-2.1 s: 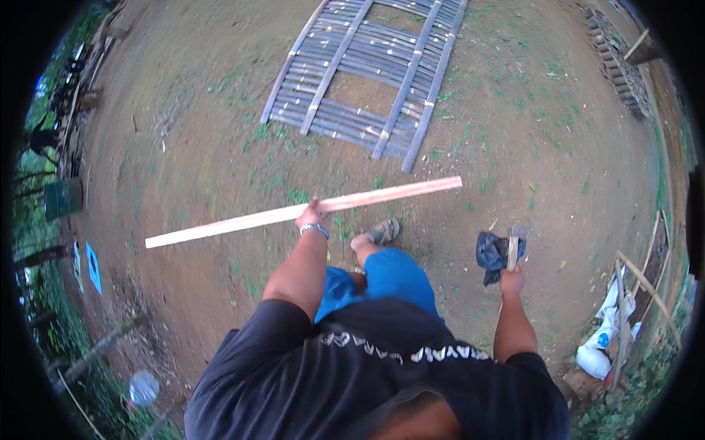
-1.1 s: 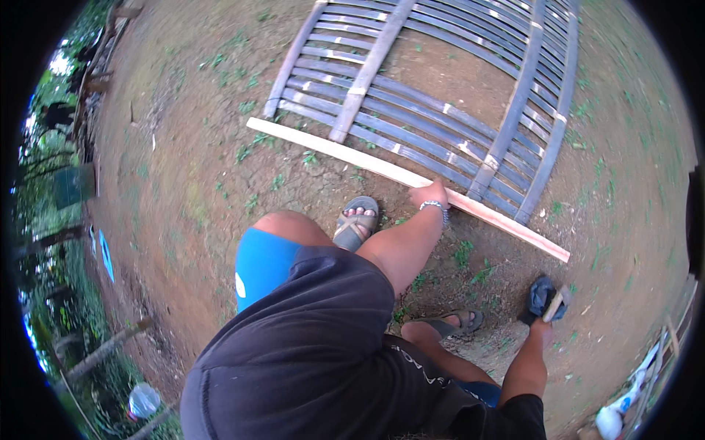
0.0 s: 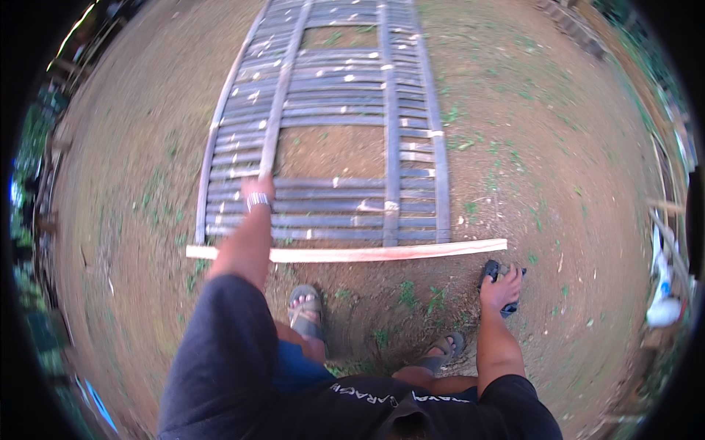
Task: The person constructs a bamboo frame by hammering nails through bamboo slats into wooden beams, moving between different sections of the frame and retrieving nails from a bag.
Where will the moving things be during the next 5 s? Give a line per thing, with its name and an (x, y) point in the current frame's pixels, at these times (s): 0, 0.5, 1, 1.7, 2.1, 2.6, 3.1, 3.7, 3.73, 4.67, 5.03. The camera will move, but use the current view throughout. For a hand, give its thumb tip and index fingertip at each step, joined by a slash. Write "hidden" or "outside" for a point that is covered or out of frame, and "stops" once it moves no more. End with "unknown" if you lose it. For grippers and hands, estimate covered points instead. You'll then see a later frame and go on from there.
long pale wooden beam: (347, 254) (329, 259) (330, 262) (331, 258) (334, 267) (339, 268) (339, 269) (344, 269) (344, 269) (348, 261) (347, 260)
slatted bamboo frame: (334, 99) (334, 99) (327, 135) (326, 141) (330, 180) (330, 178) (333, 177) stops
left hand: (272, 173)/(252, 181) (273, 236)/(253, 230) (272, 243)/(248, 225) (264, 243)/(244, 225) (261, 242)/(240, 225) (257, 242)/(236, 225) (256, 242)/(236, 226) (256, 243)/(239, 228) (257, 242)/(239, 228) (263, 243)/(244, 229) (263, 243)/(248, 229)
right hand: (492, 277)/(515, 265) (407, 272)/(403, 244) (409, 269)/(401, 252) (402, 272)/(399, 255) (413, 277)/(424, 254) (442, 255)/(462, 243) (447, 255)/(460, 249) (450, 254)/(457, 252) (450, 255)/(457, 253) (450, 252)/(465, 248) (449, 254)/(466, 244)

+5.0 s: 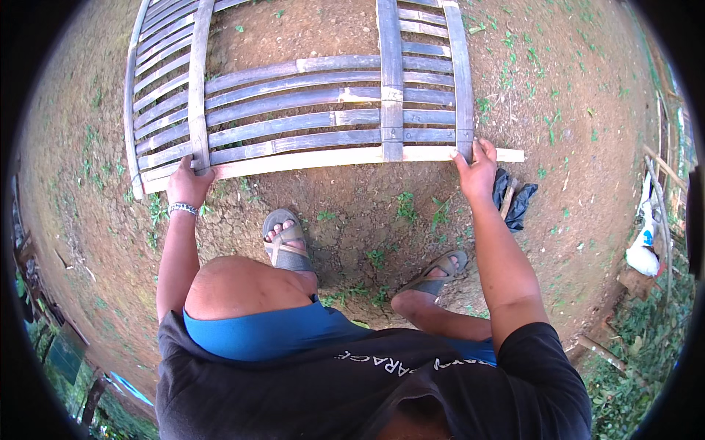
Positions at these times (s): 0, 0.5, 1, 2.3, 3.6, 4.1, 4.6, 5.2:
long pale wooden beam: (322, 158) (326, 159) (326, 159) (278, 150) stops
wooden-handled hatchet hammer: (508, 199) (508, 199) (508, 199) (501, 216) (397, 52) (166, 114) (97, 180) (89, 194)
slatted bamboo frame: (297, 59) (251, 8) stops
left hand: (212, 169)/(191, 157) (227, 171)/(203, 126) (257, 175)/(241, 130) (272, 174)/(246, 128) (156, 181)/(140, 191) (161, 180)/(149, 189) (159, 180)/(153, 191) (160, 177)/(156, 192)
right hand: (455, 155)/(475, 143) (464, 170)/(477, 140) (478, 158)/(477, 127) (496, 219)/(509, 221) (426, 98)/(433, 73) (221, 114)/(217, 91) (116, 158)/(109, 145) (106, 167)/(99, 168)

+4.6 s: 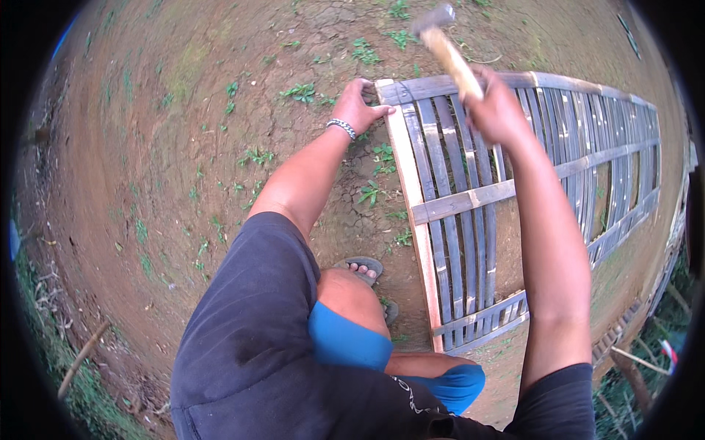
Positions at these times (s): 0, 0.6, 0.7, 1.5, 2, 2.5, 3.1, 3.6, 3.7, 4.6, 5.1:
wooden-handled hatchet hammer: (453, 60) (417, 15) (419, 69) (404, 44) (416, 23) (454, 62) (505, 263) (501, 364) (483, 380) (411, 375) (420, 374)
left hand: (393, 108)/(371, 85) (399, 113)/(369, 88) (400, 113)/(370, 89) (397, 112)/(367, 88) (398, 112)/(372, 86) (398, 112)/(387, 88) (381, 86)/(373, 87) (356, 70)/(346, 74) (346, 62)/(335, 64) unknown
right hand: (466, 97)/(475, 72) (446, 55)/(439, 31) (449, 64)/(436, 42) (447, 61)/(434, 42) (449, 61)/(441, 38) (477, 108)/(481, 80) (485, 300)/(503, 284) (472, 385)/(486, 380) (458, 397)/(467, 392) (413, 368)/(413, 363) (416, 371)/(415, 367)

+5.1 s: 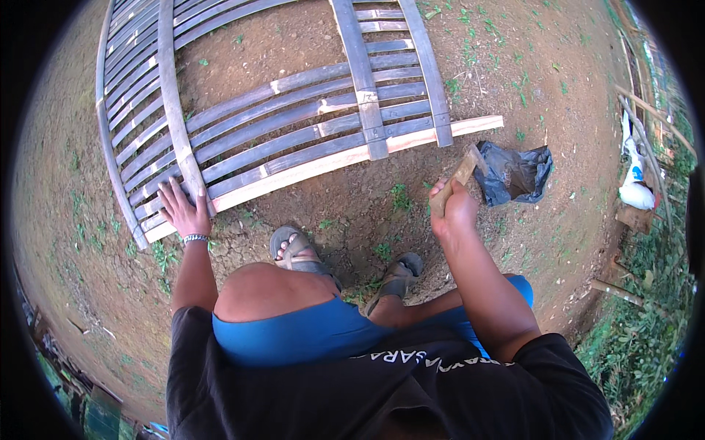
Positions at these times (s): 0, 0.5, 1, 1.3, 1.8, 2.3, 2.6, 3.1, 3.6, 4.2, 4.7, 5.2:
wooden-handled hatchet hammer: (458, 178) (431, 207) (425, 206) stops
small bunch of nails: hidden hidden hidden hidden hidden hidden hidden (497, 180) (489, 167) (462, 127) (326, 388) (206, 288)
left hand: (200, 189)/(170, 178) (189, 197)/(164, 197) (213, 211)/(189, 207) (214, 203)/(187, 200) (197, 208)/(173, 208) (235, 278)/(212, 276) (251, 281)/(228, 279) (260, 281)/(239, 278) (266, 292)/(249, 290) (203, 308)/(177, 277) (321, 368)/(301, 345) (188, 317)/(195, 299)
right hand: (455, 180)/(449, 180) (423, 216)/(424, 222) (416, 221)/(422, 211) (406, 214)/(413, 199) (454, 208)/(459, 205) (496, 175)/(497, 169) (495, 174)/(497, 172) (499, 179)/(499, 177) (498, 170)/(496, 172) (472, 122)/(467, 110) (387, 410)/(364, 407) (501, 148)/(481, 116)

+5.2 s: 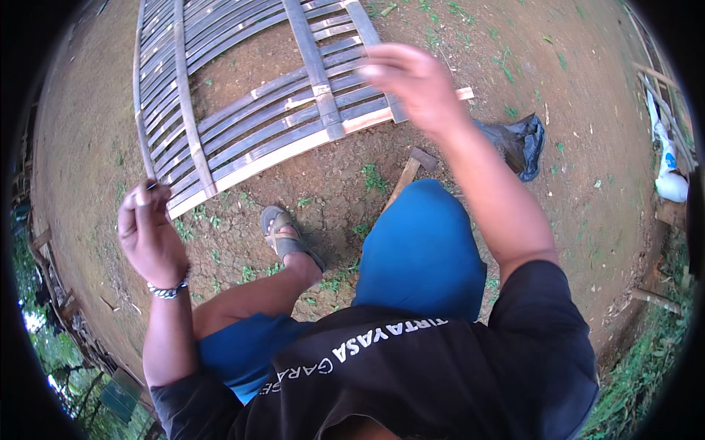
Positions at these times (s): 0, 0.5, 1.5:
wooden-handled hatchet hammer: (407, 177) (407, 173) (407, 117)
small bunch of nails: (153, 187) (102, 283) (164, 239)
left hand: (141, 201)/(146, 190) (100, 285)/(100, 284) (164, 235)/(166, 234)
right hand: (366, 82)/(358, 67) (396, 190)/(409, 187) (429, 135)/(423, 119)

